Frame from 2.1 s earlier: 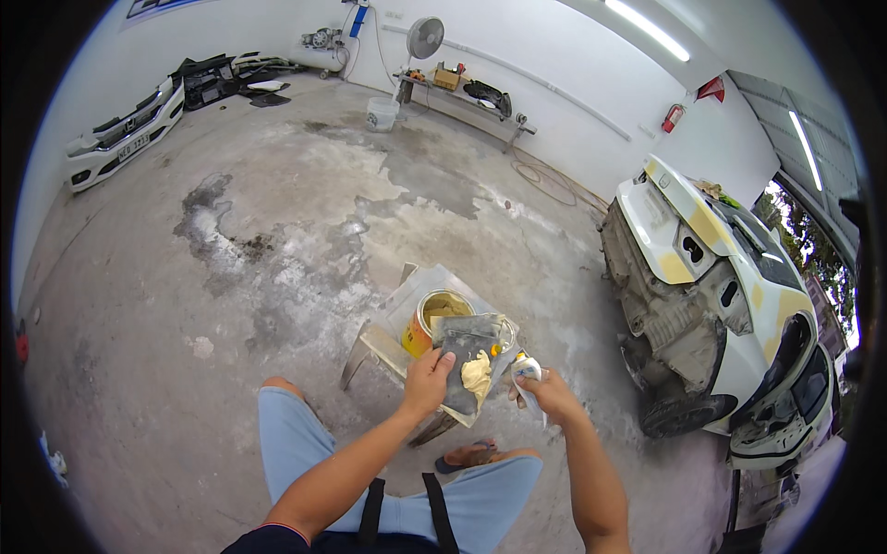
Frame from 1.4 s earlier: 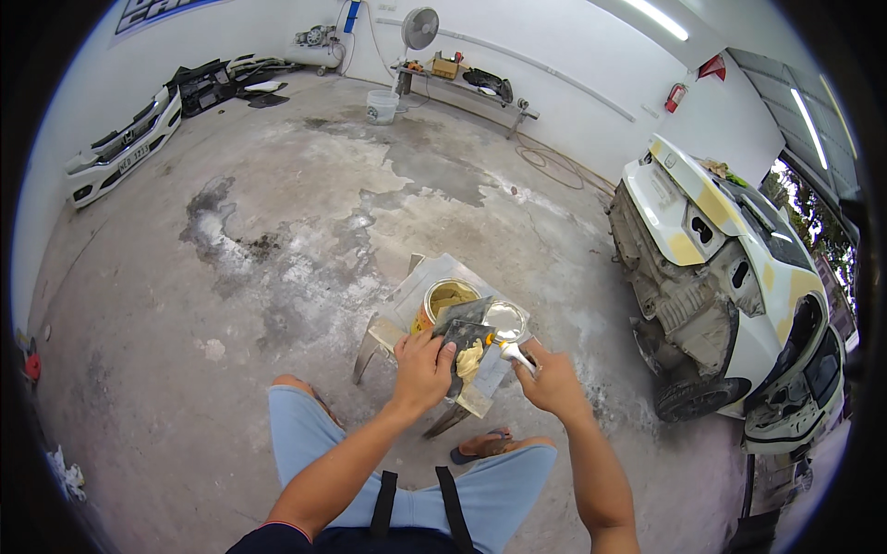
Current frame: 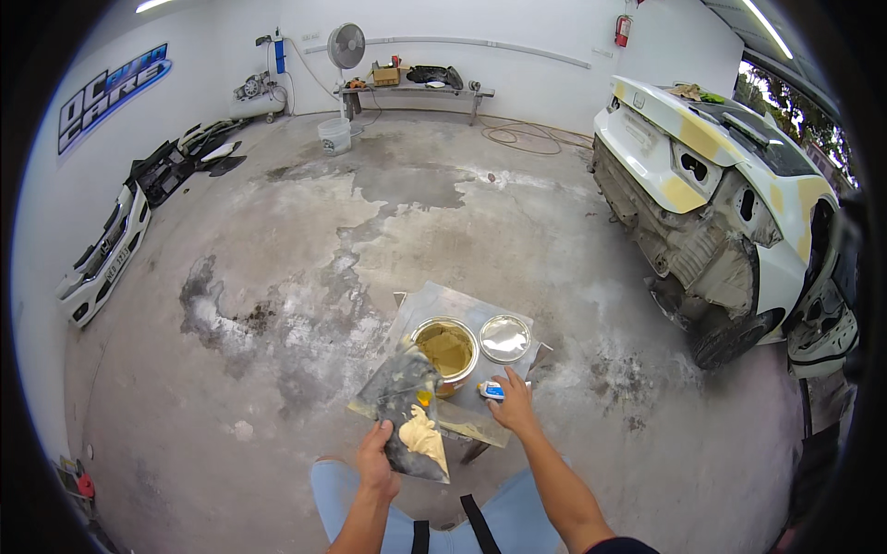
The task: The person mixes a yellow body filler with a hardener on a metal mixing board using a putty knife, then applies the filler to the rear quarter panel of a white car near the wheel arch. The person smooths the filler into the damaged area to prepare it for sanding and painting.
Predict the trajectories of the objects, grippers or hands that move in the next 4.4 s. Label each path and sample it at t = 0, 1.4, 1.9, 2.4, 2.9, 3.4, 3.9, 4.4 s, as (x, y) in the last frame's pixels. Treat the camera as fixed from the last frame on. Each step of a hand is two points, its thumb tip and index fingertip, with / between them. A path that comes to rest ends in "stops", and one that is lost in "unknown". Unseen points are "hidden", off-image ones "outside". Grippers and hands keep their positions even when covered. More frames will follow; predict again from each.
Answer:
white and blue hardener tube: (492, 391) hidden hidden hidden hidden (575, 405) stops

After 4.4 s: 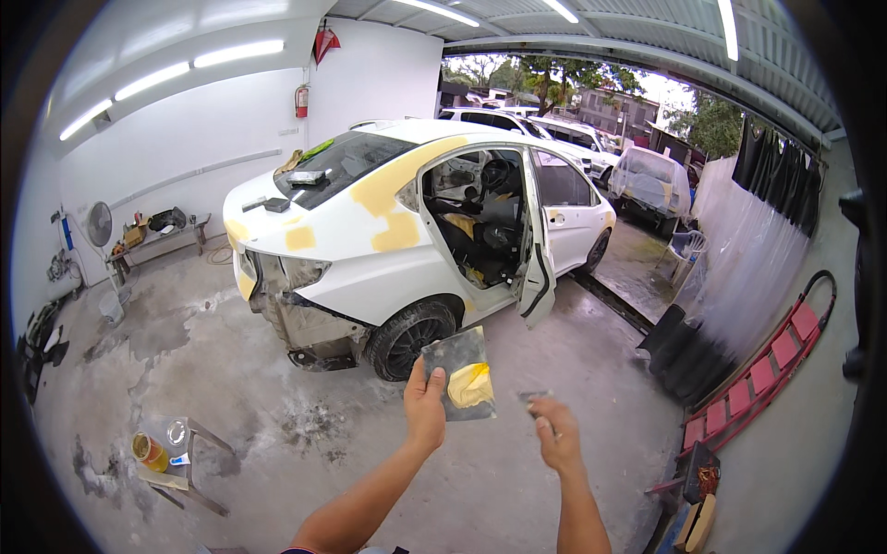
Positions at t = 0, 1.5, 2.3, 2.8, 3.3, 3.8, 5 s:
metal mixing board with yellow filler: (460, 375) (411, 396) (410, 390) (421, 360) (391, 365) (401, 380) (431, 399)
flat metal putty spreader: (535, 403) (454, 380) (445, 384) (485, 398) (472, 392) (455, 414) (494, 402)
left hand: (445, 372)/(440, 348) (391, 388)/(388, 374) (391, 385)/(388, 370) (406, 362)/(403, 346) (380, 367)/(378, 347) (377, 378)/(376, 367) (412, 396)/(414, 385)
right hand: (534, 419)/(530, 404) (436, 400)/(439, 394) (445, 409)/(440, 398) (496, 397)/(490, 390) (476, 414)/(464, 402) (464, 414)/(461, 410) (485, 411)/(476, 397)

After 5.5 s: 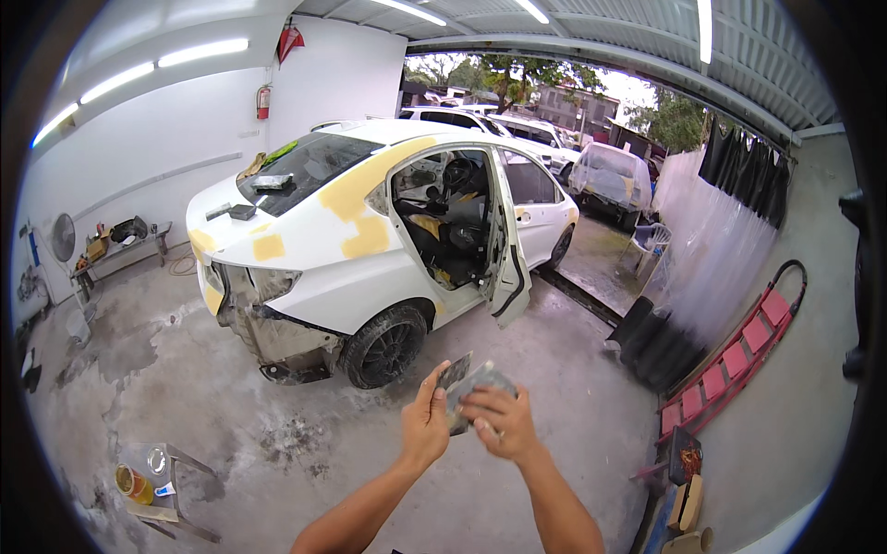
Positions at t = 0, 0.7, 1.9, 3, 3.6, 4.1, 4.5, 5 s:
metal mixing board with yellow filler: (452, 379) (434, 410) (435, 408) (413, 369) (438, 379) (421, 381) (428, 391) (448, 366)
flat metal putty spreader: (482, 391) (500, 402) (464, 409) (505, 382) (480, 372) (468, 366) (463, 380) (504, 395)
left hand: (441, 390)/(442, 366) (413, 409)/(409, 395) (406, 403)/(407, 390) (389, 365)/(383, 348) (414, 380)/(403, 364) (405, 374)/(402, 355) (409, 387)/(409, 375) (419, 363)/(413, 348)
right hand: (477, 422)/(465, 414) (503, 410)/(491, 400) (479, 421)/(470, 414) (560, 395)/(521, 368) (488, 385)/(488, 362) (466, 408)/(443, 404) (466, 415)/(441, 398) (492, 411)/(490, 384)

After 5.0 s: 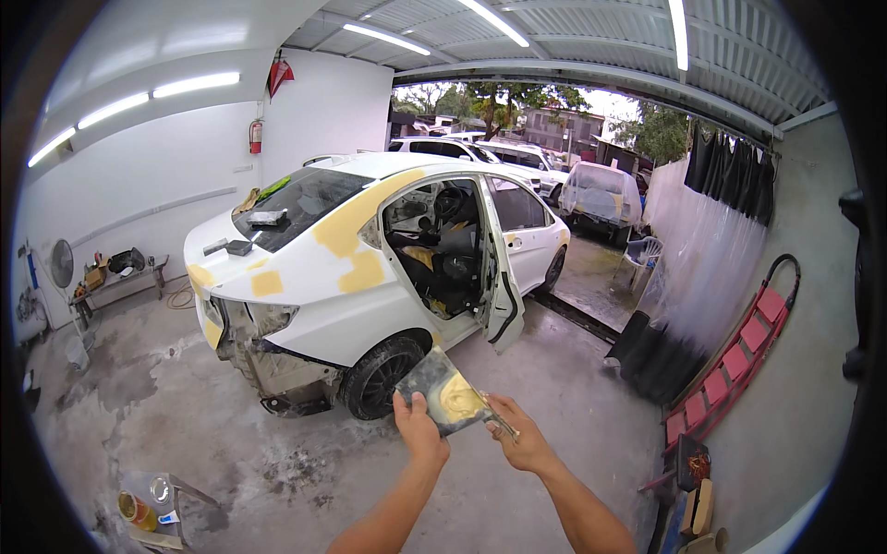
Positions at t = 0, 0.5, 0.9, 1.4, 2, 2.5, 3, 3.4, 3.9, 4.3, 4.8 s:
metal mixing board with yellow filler: (442, 392) (425, 398) (451, 351) (407, 417) (431, 440) (422, 444) (435, 411) (461, 364) (413, 406) (432, 408) (414, 434)
flat metal putty spreader: (498, 417) (479, 424) (468, 379) (458, 430) (456, 430) (442, 435) (500, 404) (489, 354) (481, 388) (483, 401) (446, 415)
left hand: (414, 390)/(408, 376) (401, 399)/(386, 389) (441, 371)/(444, 347) (389, 422)/(376, 412) (416, 439)/(410, 424) (410, 447)/(403, 438) (417, 414)/(409, 402) (452, 353)/(455, 328) (390, 405)/(379, 392) (406, 406)/(396, 396) (400, 431)/(386, 423)
right hand: (487, 433)/(483, 407) (479, 440)/(472, 425) (477, 414)/(451, 408) (460, 428)/(457, 404) (475, 427)/(454, 427) (465, 439)/(438, 447) (504, 414)/(492, 394) (501, 390)/(479, 374) (504, 401)/(494, 387) (496, 414)/(491, 393) (459, 431)/(439, 431)

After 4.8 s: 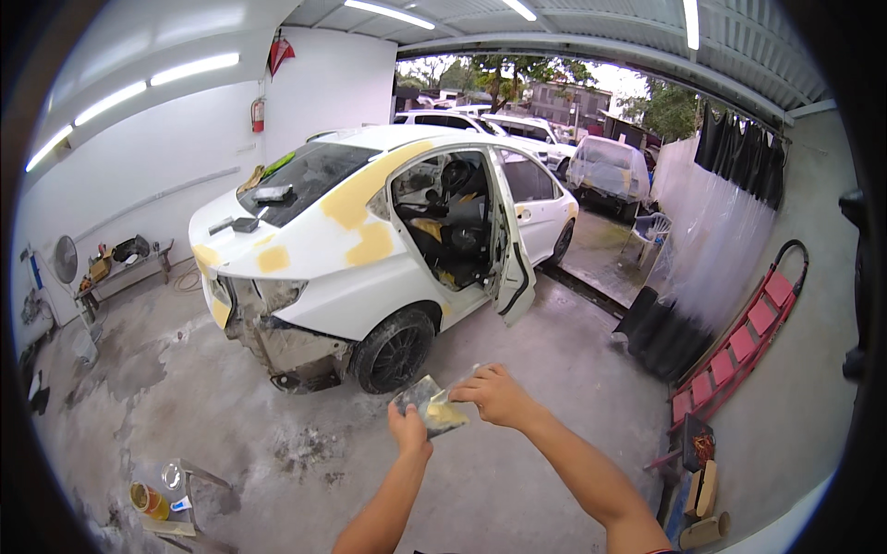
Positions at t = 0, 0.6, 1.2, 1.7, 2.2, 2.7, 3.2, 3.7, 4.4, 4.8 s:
metal mixing board with yellow filler: (428, 407) (424, 393) (454, 365) (472, 349) (448, 395) (442, 396) (440, 426) (456, 412) (480, 381) (421, 368)
flat metal putty spreader: (462, 386) (466, 390) (507, 398) (483, 375) (490, 407) (520, 387) (470, 406) (494, 422) (513, 372) (520, 394)
left hand: (414, 404)/(399, 396) (413, 396)/(407, 385) (431, 364)/(425, 353) (454, 365)/(459, 340) (427, 400)/(415, 393) (427, 397)/(417, 382) (425, 426)/(414, 417) (437, 414)/(429, 404) (467, 377)/(465, 354) (404, 365)/(389, 344)
right hand: (475, 404)/(454, 404) (486, 409)/(459, 407) (515, 402)/(509, 383) (494, 407)/(470, 400) (495, 412)/(491, 390) (532, 405)/(509, 388) (493, 426)/(462, 430) (498, 424)/(481, 408) (531, 405)/(504, 393) (530, 408)/(525, 393)

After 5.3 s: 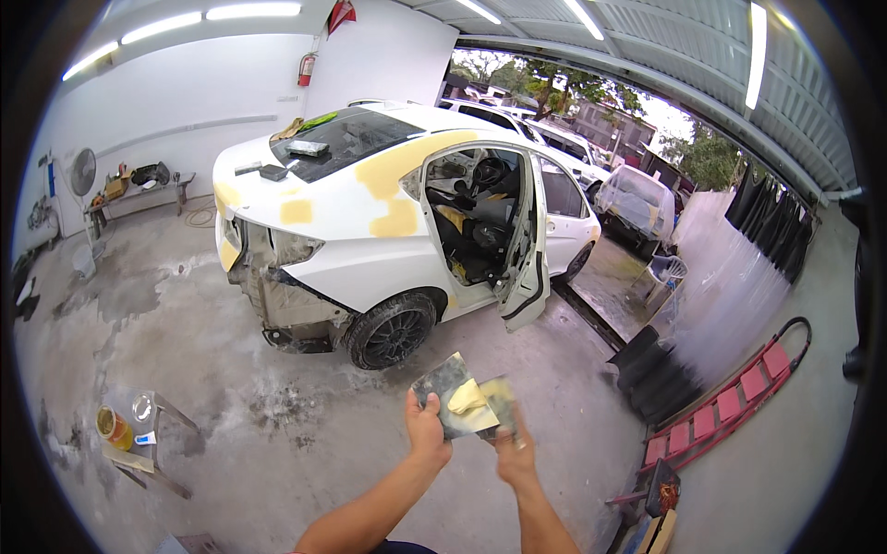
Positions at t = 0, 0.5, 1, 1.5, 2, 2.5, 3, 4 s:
metal mixing board with yellow filler: (453, 397) (468, 406) (448, 393) (483, 399) (468, 410) (454, 421) (456, 428) (447, 428)
flat metal putty spreader: (498, 407) (533, 416) (545, 423) (514, 391) (478, 432) (496, 429) (526, 412) (484, 432)
left hand: (427, 385)/(420, 372) (460, 395)/(462, 379) (432, 376)/(436, 364) (477, 382)/(482, 362) (478, 337)/(495, 306) (421, 422)/(425, 411) (435, 425)/(436, 415) (433, 419)/(429, 406)
right hand: (507, 425)/(511, 403) (540, 400)/(545, 392) (561, 429)/(555, 413) (521, 429)/(513, 404) (492, 438)/(494, 415) (508, 463)/(505, 426) (521, 442)/(514, 422) (485, 449)/(483, 437)

